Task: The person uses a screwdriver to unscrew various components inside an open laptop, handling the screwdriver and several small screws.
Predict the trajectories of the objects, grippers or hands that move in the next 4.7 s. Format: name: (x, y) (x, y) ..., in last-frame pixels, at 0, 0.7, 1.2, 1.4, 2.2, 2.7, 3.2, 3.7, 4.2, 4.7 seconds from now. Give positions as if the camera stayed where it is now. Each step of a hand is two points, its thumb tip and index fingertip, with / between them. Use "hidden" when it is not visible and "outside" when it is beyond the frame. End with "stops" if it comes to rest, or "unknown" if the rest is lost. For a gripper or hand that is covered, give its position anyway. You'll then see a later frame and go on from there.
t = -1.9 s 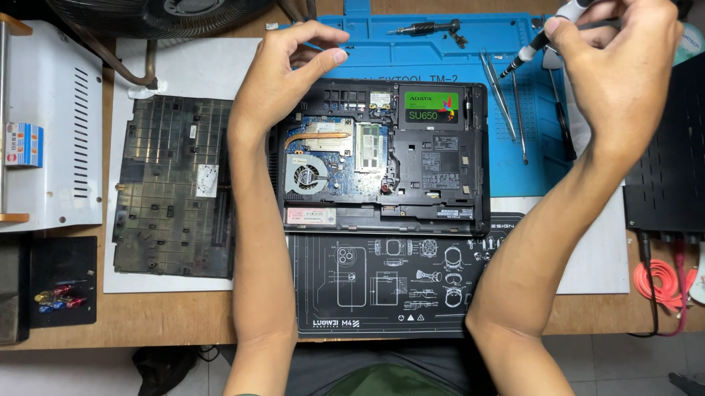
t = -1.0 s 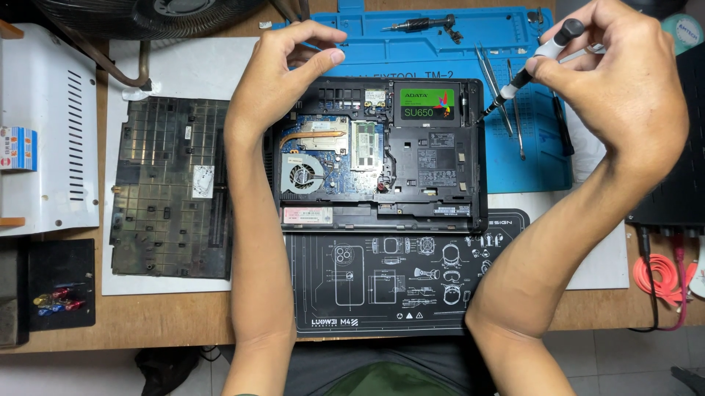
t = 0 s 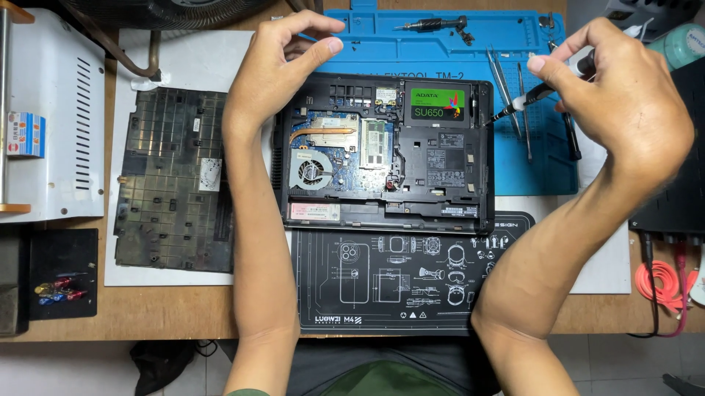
right hand: (536, 60)/(560, 70) (524, 69)/(549, 48) (530, 62)/(558, 45) (536, 75)/(544, 36) (532, 68)/(549, 46) (531, 58)/(551, 50) (524, 63)/(543, 53) (524, 79)/(544, 39) (535, 75)/(533, 43) (539, 60)/(550, 42)

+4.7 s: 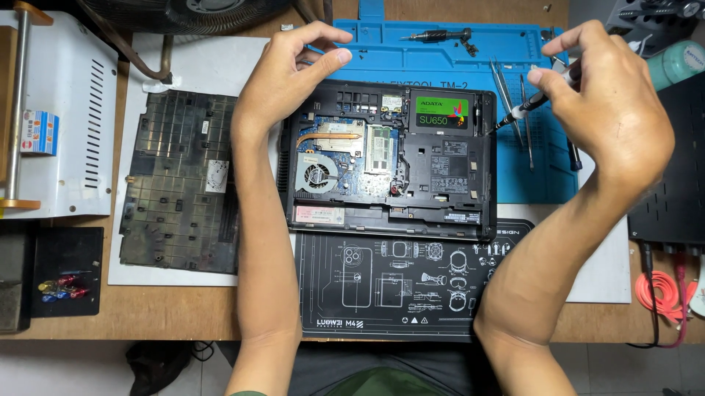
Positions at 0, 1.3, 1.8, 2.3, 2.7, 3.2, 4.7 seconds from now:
black and white precision screwdriver: (540, 98) (535, 103) (414, 48) (397, 50) (406, 41) (417, 36) (357, 55)
left hand: (347, 54)/(354, 43) (347, 54)/(353, 43) (343, 60)/(347, 50) (343, 61)/(346, 51) (346, 76)/(347, 51) (353, 69)/(355, 67) (352, 85)/(348, 77)
right hand: (541, 72)/(552, 56) (541, 103)/(543, 75) (411, 52)/(419, 41) (396, 54)/(404, 45) (410, 41)/(421, 21) (419, 30)/(437, 14) (345, 61)/(370, 28)

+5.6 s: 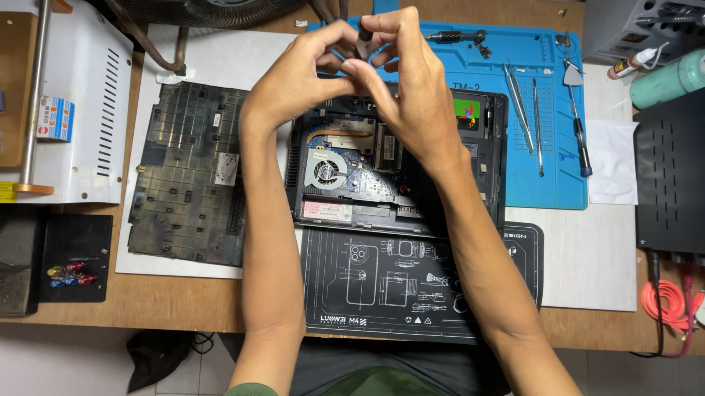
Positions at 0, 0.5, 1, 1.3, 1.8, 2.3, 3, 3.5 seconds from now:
black and white precision screwdriver: (363, 49) (366, 45) (383, 35) (381, 45) (380, 51) stops
left hand: (368, 85)/(362, 60) (374, 59)/(380, 27) (401, 59)/(397, 19) (391, 50)/outside (377, 77)/(390, 28) (370, 74)/(393, 30) (376, 80)/(395, 11) (377, 82)/(392, 19)
right hand: (350, 60)/(368, 26) outside outside (383, 33)/(384, 6) (355, 60)/(371, 39) (351, 63)/(371, 43) (365, 59)/(371, 48) (363, 61)/(374, 49)

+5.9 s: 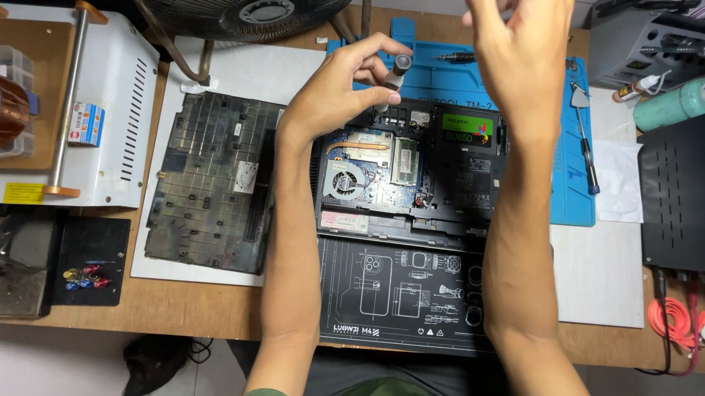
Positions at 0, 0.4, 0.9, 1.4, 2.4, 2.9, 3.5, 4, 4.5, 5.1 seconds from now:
black and white precision screwdriver: (397, 77) (389, 76) (380, 73) (428, 44) (424, 45) (423, 41) (433, 39) (447, 35) (449, 34) (454, 30)
tiny dark screw: hidden hidden hidden hidden (383, 61) (363, 68) (366, 68) (373, 66) (378, 69) (381, 61)
left hand: (398, 97)/(411, 60) (393, 94)/(399, 59) (391, 86)/(394, 59) (369, 65)/(372, 32) (370, 77)/(373, 61) (368, 73)/(367, 73) (366, 69)/(368, 76) (372, 63)/(375, 74) (380, 70)/(377, 82) (384, 62)/(381, 68)

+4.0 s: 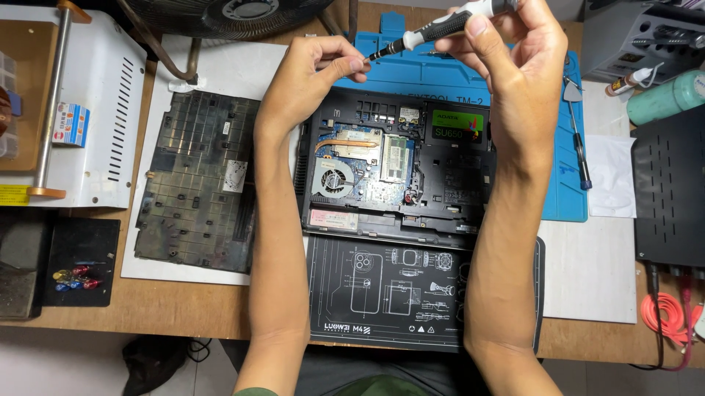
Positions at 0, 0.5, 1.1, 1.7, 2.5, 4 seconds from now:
black and white precision screwdriver: (438, 29) (441, 28) (446, 23) (416, 33) (393, 47) (381, 48)
left hand: (364, 58)/(368, 70) (373, 66)/(369, 78) (377, 57)/(373, 63) (364, 41)/(367, 22) (381, 76)/(381, 52) (367, 71)/(381, 57)
right hand: (470, 16)/(476, 6) (475, 8)/(484, 5) (484, 0)/outside (441, 19)/(452, 7) (384, 49)/(391, 39) (364, 57)/(381, 34)

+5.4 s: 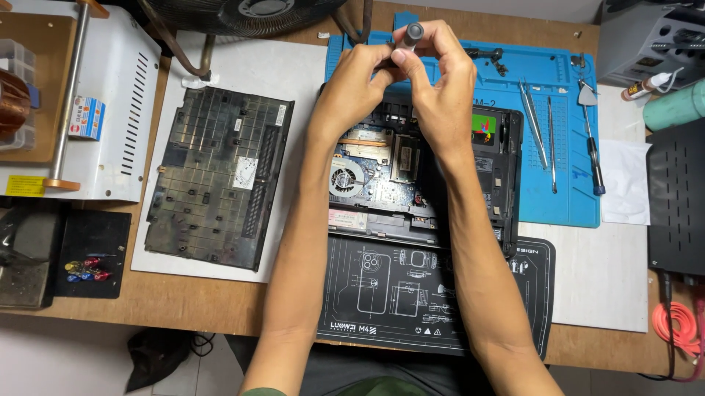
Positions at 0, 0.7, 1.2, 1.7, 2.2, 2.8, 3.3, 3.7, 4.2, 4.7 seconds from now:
black and white precision screwdriver: (403, 49) (415, 47) (430, 33) (434, 30) (433, 30) (398, 32) (328, 32) (325, 35) (327, 29) (326, 29)
left hand: (404, 66)/(394, 78) (373, 64)/(373, 39) (378, 76)/(369, 60) (368, 64)/(373, 68) (366, 63)/(373, 70) (392, 55)/(392, 47) (341, 40)/(338, 14) (335, 45)/(335, 22) (317, 47)/(343, 26) (342, 39)/(330, 29)
right hand: (398, 48)/(396, 40) (417, 52)/(413, 35) (453, 22)/(458, 7) (462, 18)/(464, 1) (458, 20)/(463, 8) (393, 39)/(410, 27) (388, 41)/(403, 14) (390, 42)/(402, 14) (361, 52)/(355, 4) (332, 35)/outside

